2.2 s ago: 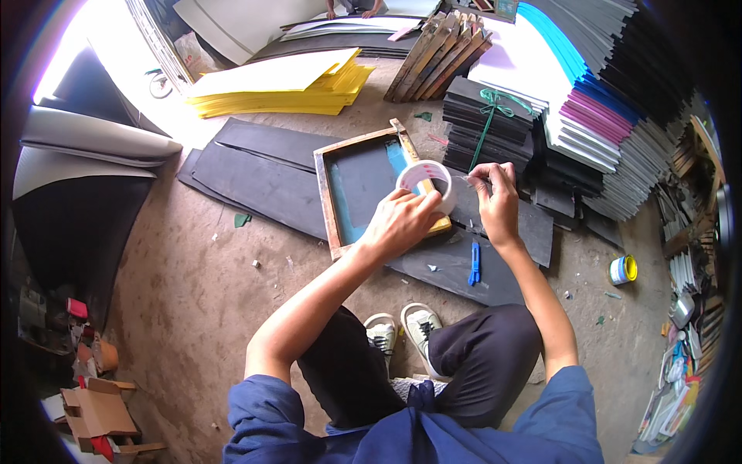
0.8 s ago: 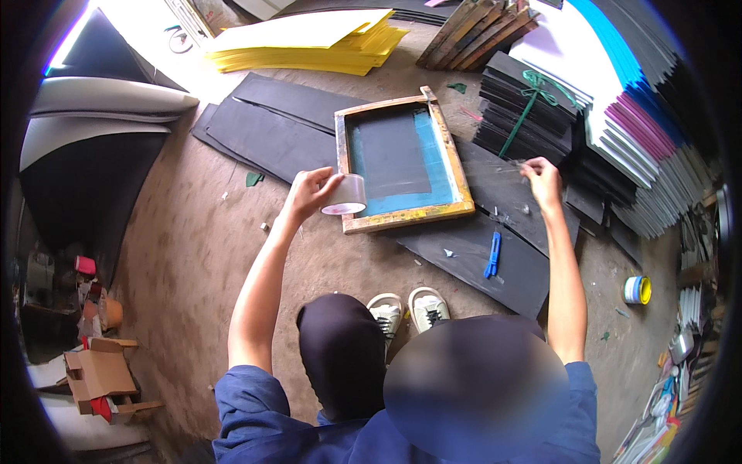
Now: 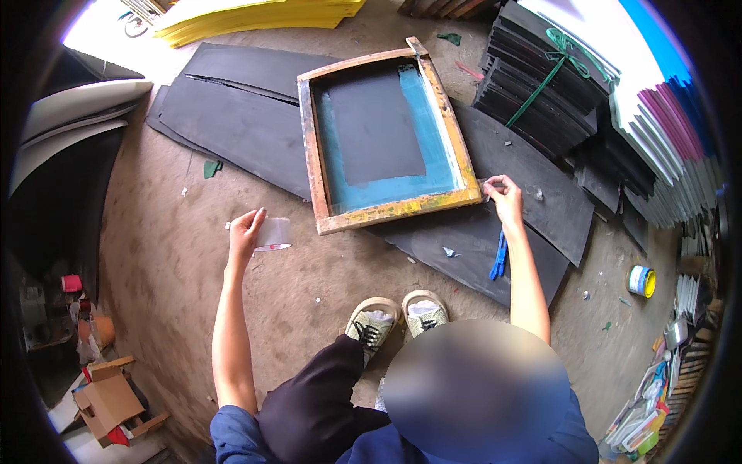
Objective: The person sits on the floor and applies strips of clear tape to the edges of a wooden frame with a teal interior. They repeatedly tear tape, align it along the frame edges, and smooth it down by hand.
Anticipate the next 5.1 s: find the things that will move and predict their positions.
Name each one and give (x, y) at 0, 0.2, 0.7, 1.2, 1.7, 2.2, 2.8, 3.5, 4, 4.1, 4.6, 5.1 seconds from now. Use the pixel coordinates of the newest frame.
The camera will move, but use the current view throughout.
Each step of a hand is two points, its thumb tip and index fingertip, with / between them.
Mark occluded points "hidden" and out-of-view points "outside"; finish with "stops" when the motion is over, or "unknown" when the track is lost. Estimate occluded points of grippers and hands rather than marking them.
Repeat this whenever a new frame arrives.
roll of clear tape: (271, 234) (265, 239) (271, 239) (269, 238) (273, 238) (293, 241) (315, 234) (332, 231) (343, 234) (337, 234) (327, 234) (326, 233)
blue utility knife: (500, 255) (500, 255) (500, 255) (500, 255) (500, 255) (500, 255) (500, 255) (500, 255) (500, 255) (490, 251) (378, 226) (374, 227)
left hand: (264, 209)/(260, 228) (258, 215)/(254, 233) (263, 218)/(258, 233) (263, 216)/(256, 232) (268, 216)/(261, 230) (290, 222)/(287, 233) (325, 218)/(314, 211) (377, 216)/(354, 218) (370, 215)/(344, 213) (361, 215)/(338, 213) (368, 216)/(354, 216) (371, 217)/(353, 217)
right hand: (485, 185)/(487, 183) (466, 194)/(489, 171) (465, 193)/(484, 183) (461, 198)/(485, 197) (470, 189)/(488, 184) (392, 220)/(399, 192) (353, 233)/(346, 214) (412, 233)/(403, 214) (490, 238)/(504, 225) (487, 241)/(498, 228) (382, 232)/(391, 228) (383, 237)/(390, 232)

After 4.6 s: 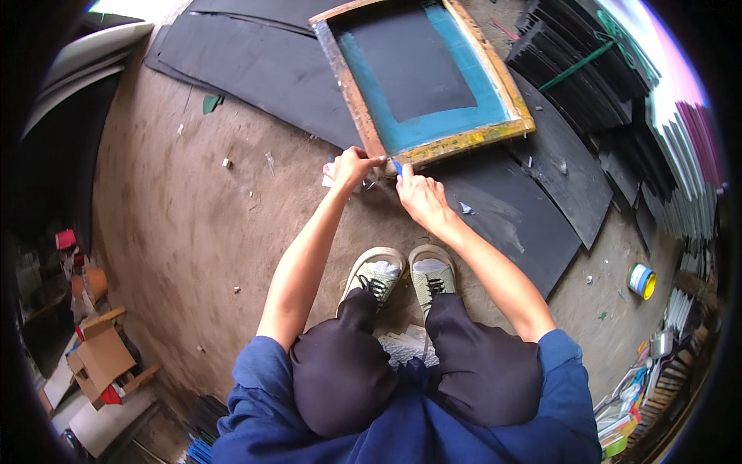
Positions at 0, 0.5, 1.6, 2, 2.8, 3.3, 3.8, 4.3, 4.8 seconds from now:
roll of clear tape: (335, 175) (334, 174) (333, 178) (490, 178) (490, 185) stops
blue utility knife: (399, 171) (392, 171) (398, 142) (512, 192) (500, 218) stops
strip of clear tape: hidden hidden (456, 144) (456, 144) (456, 144) (417, 148) (414, 150) (409, 148) (412, 157)
left hand: (383, 160)/(366, 158) (387, 161)/(365, 159) (337, 170)/(325, 171) (482, 202)/(487, 196) (353, 157)/(342, 146) (319, 146)/(316, 133) (338, 156)/(337, 148) (342, 155)/(338, 146) (344, 154)/(343, 144)
right hand: (399, 178)/(408, 175) (398, 183)/(406, 179) (400, 160)/(411, 146) (502, 198)/(516, 182) (524, 134)/(522, 123) (502, 139)/(496, 130) (491, 141)/(492, 136) (494, 152)/(490, 141) (492, 172)/(490, 166)

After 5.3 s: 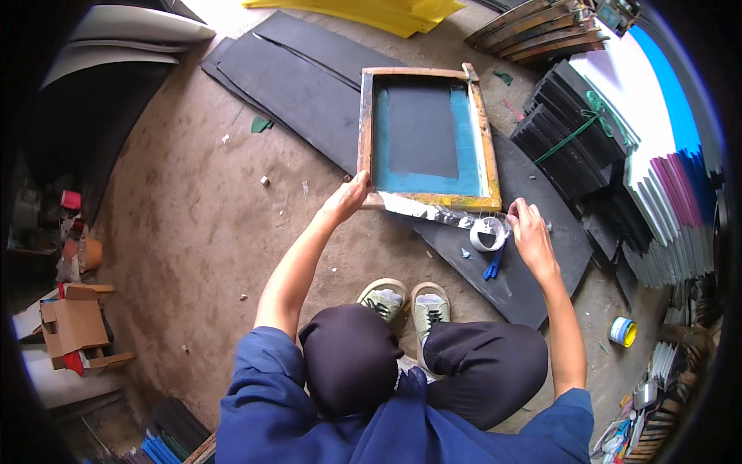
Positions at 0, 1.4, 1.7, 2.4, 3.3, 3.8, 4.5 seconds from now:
strip of clear tape: (435, 213) (440, 164) (434, 159) (427, 184) (429, 194) (430, 194) (434, 187)
left hand: (370, 189)/(364, 184) (371, 154)/(365, 163) (368, 154)/(365, 161) (372, 180)/(365, 176) (369, 194)/(371, 187) (368, 200)/(371, 197) (382, 218)/(402, 182)
right hand: (513, 216)/(516, 212) (510, 167)/(510, 169) (505, 165)/(507, 165) (492, 190)/(494, 191) (493, 199)/(491, 199) (490, 201)/(489, 200) (416, 214)/(414, 193)

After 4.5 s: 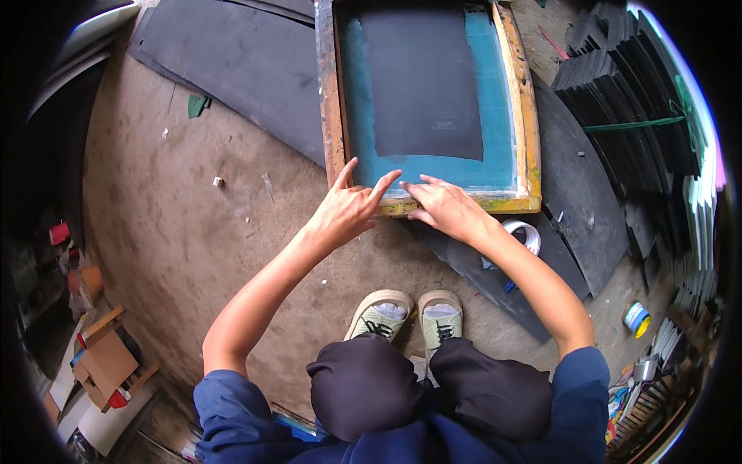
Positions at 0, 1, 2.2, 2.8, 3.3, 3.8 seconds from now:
left hand: (370, 224)/(393, 172) (345, 210)/(352, 193) (343, 211)/(344, 202) (342, 212)/(343, 203) (440, 210)/(445, 190) (508, 187)/(502, 182)
right hand: (417, 217)/(412, 184) (525, 206)/(527, 194) (523, 202)/(526, 196) (537, 197)/(539, 190) (526, 201)/(529, 191) (522, 194)/(526, 186)

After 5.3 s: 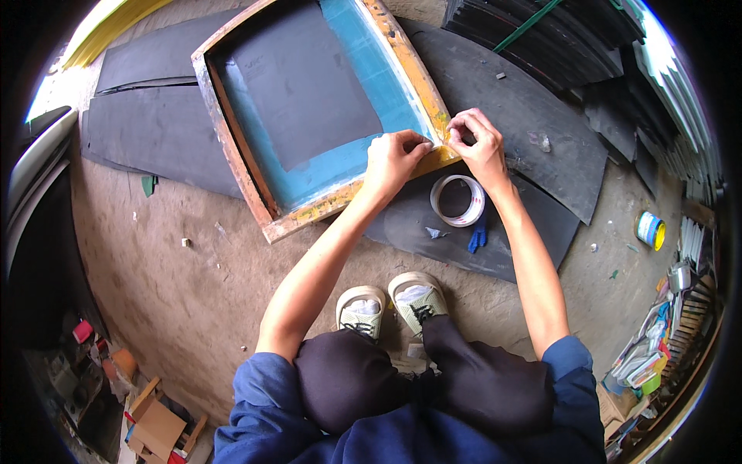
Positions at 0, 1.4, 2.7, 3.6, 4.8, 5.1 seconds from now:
left hand: (430, 147)/(422, 144) (428, 144)/(422, 142) (428, 143)/(422, 141) (430, 142)/(424, 141) (279, 225)/(274, 220) (277, 226)/(273, 220)
right hand: (453, 136)/(455, 130) (438, 146)/(442, 141) (436, 147)/(440, 140) (443, 143)/(444, 134) (447, 152)/(438, 144) (443, 158)/(435, 145)

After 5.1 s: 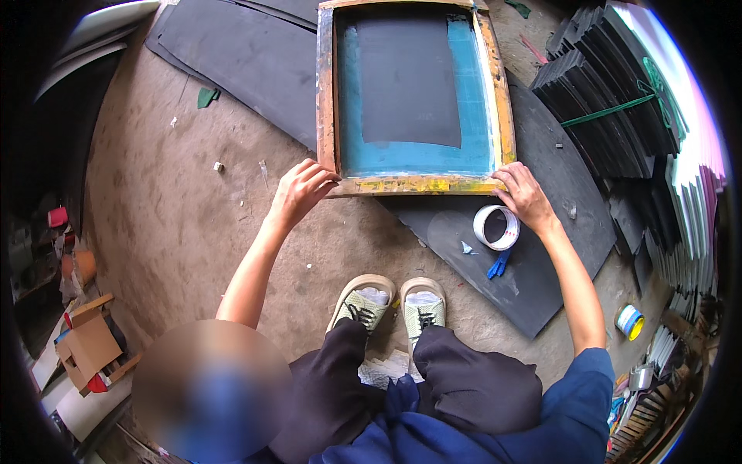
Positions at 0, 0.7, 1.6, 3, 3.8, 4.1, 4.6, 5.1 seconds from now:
wooden screen frame with teal mesh: (413, 93) (413, 93) (413, 93) (413, 93) (413, 93) (421, 84) (423, 45) outside
strip of clear tape: (417, 181) (415, 184) (422, 183) (411, 187) (431, 183) (443, 175) (462, 140) (498, 72)
left hand: (334, 185)/(334, 177) (326, 201)/(343, 187) (318, 218)/(339, 192) (490, 185)/(486, 177) (342, 222)/(341, 183) (323, 148)/(301, 152) (371, 118)/(369, 117) (363, 126)/(353, 108)
right hand: (498, 189)/(499, 175) (504, 194)/(497, 186) (394, 226)/(390, 180) (503, 183)/(512, 163) (389, 201)/(378, 170) (403, 182)/(385, 160) (458, 161)/(463, 113) (425, 98)/(474, 103)

